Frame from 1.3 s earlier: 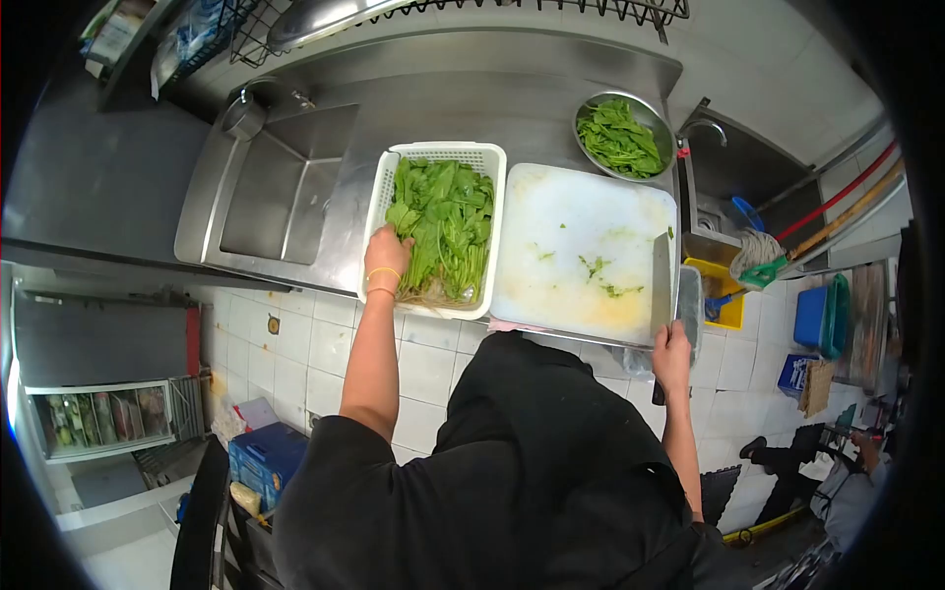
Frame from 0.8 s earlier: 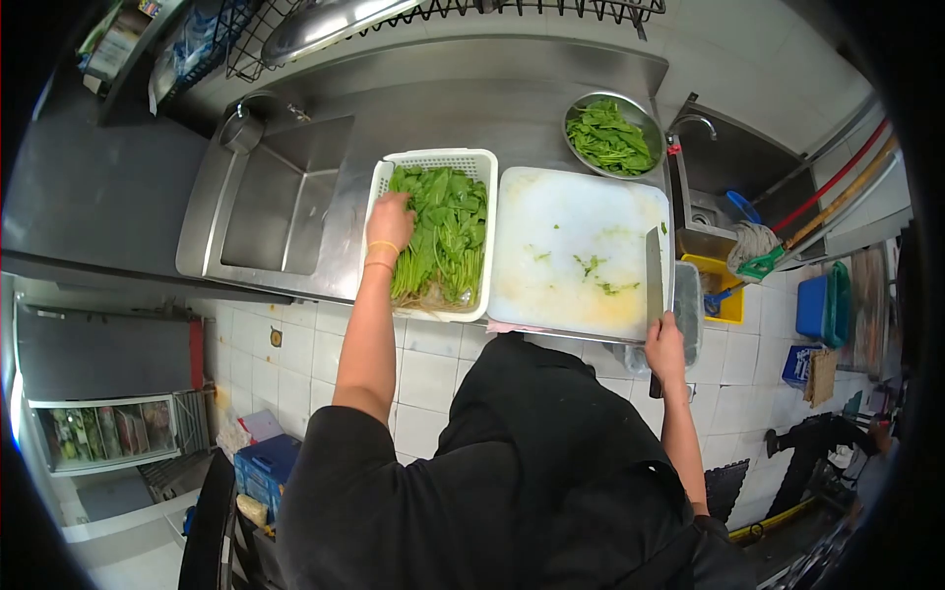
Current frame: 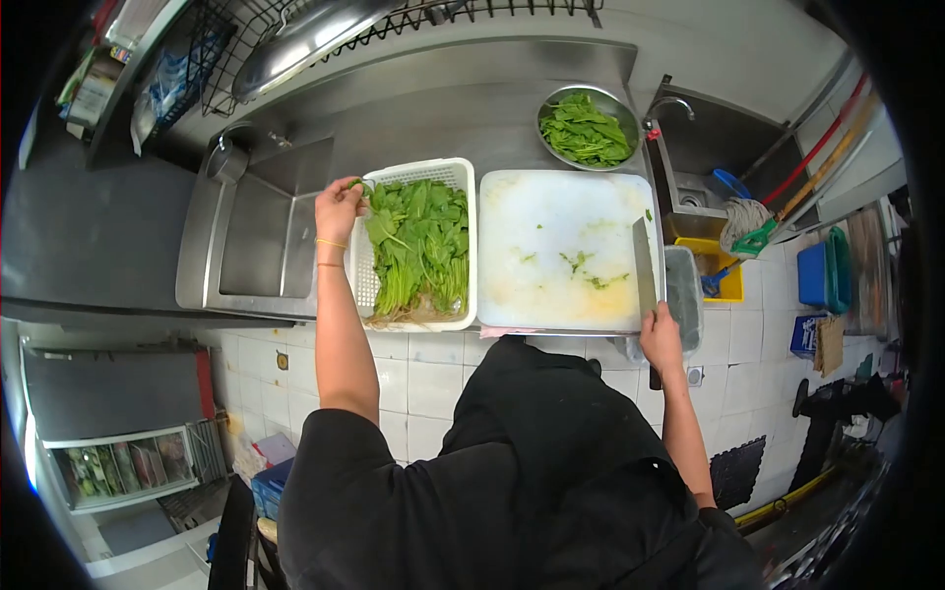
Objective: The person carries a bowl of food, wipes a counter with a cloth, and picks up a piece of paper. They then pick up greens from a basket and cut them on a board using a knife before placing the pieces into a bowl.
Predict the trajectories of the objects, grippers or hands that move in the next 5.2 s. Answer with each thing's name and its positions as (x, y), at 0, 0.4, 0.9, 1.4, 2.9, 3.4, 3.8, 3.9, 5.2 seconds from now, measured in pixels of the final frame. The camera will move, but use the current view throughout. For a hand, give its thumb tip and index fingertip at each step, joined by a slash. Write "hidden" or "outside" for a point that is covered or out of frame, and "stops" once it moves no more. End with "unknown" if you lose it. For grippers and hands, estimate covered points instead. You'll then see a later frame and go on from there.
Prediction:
steel cleaver with dark handle: (644, 276) (643, 269) (642, 271) (642, 271) (642, 267) (644, 273) (639, 266) (620, 269) (607, 310)
small dark green sprig: (363, 187) (642, 217) hidden hidden hidden hidden hidden hidden hidden
broad green leaf with stem: hidden hidden hidden hidden hidden (375, 251) (378, 250) (379, 249) (437, 185)
left hand: (362, 181)/(362, 175) (641, 208)/(640, 198) (631, 213)/(629, 208) (377, 207)/(371, 204) (685, 191)/(690, 191) (513, 205)/(511, 203) (381, 257)/(372, 264) (383, 258)/(375, 262) (430, 203)/(425, 214)
right hand: (648, 310)/(653, 308) (646, 320)/(649, 310) (644, 320)/(649, 308) (646, 308)/(652, 305) (650, 316)/(651, 308) (646, 309)/(651, 307) (644, 306)/(649, 305) (630, 312)/(635, 312) (612, 337)/(607, 347)

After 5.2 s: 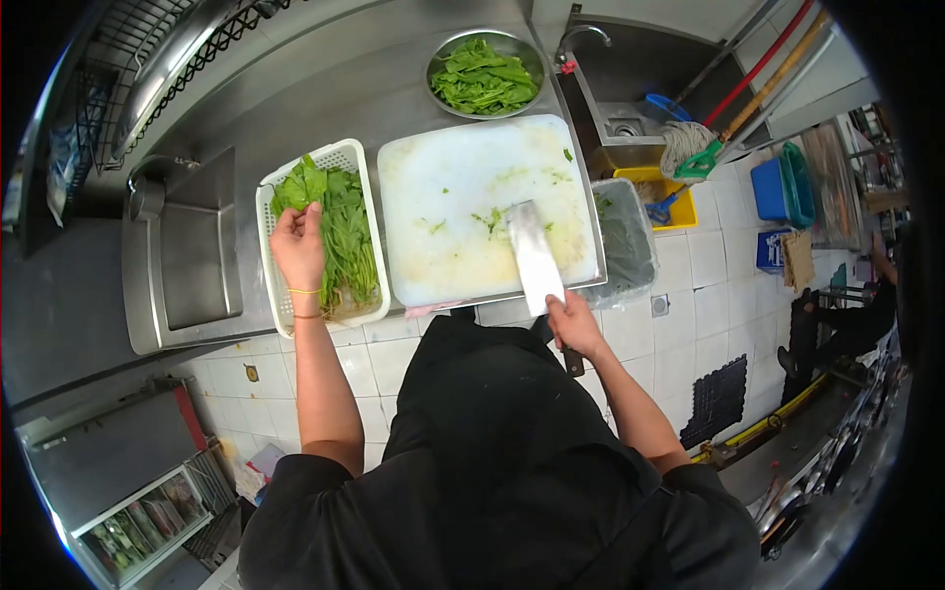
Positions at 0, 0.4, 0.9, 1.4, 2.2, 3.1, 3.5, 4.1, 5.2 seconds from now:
steel cleaver with dark handle: (536, 265) (526, 253) (581, 262) (629, 290) (634, 296) (638, 324) (665, 302) (506, 228) (513, 231)
broad green leaf with stem: (303, 186) (311, 182) (395, 164) (544, 215) (559, 204) (526, 185) (482, 223) (477, 232) (487, 230)
left hand: (314, 200)/(313, 212) (322, 200)/(321, 213) (393, 188)/(388, 200) (513, 238)/(504, 242) (528, 223)/(516, 228) (505, 206)/(494, 212) (462, 239)/(453, 237) (447, 256)/(446, 255) (445, 255)/(439, 251)
right hand: (546, 294)/(543, 305) (534, 287)/(532, 294) (596, 298)/(591, 305) (632, 319)/(634, 307) (638, 322)/(635, 316) (642, 361)/(640, 345) (652, 352)/(665, 341) (544, 292)/(554, 289) (547, 282)/(556, 282)

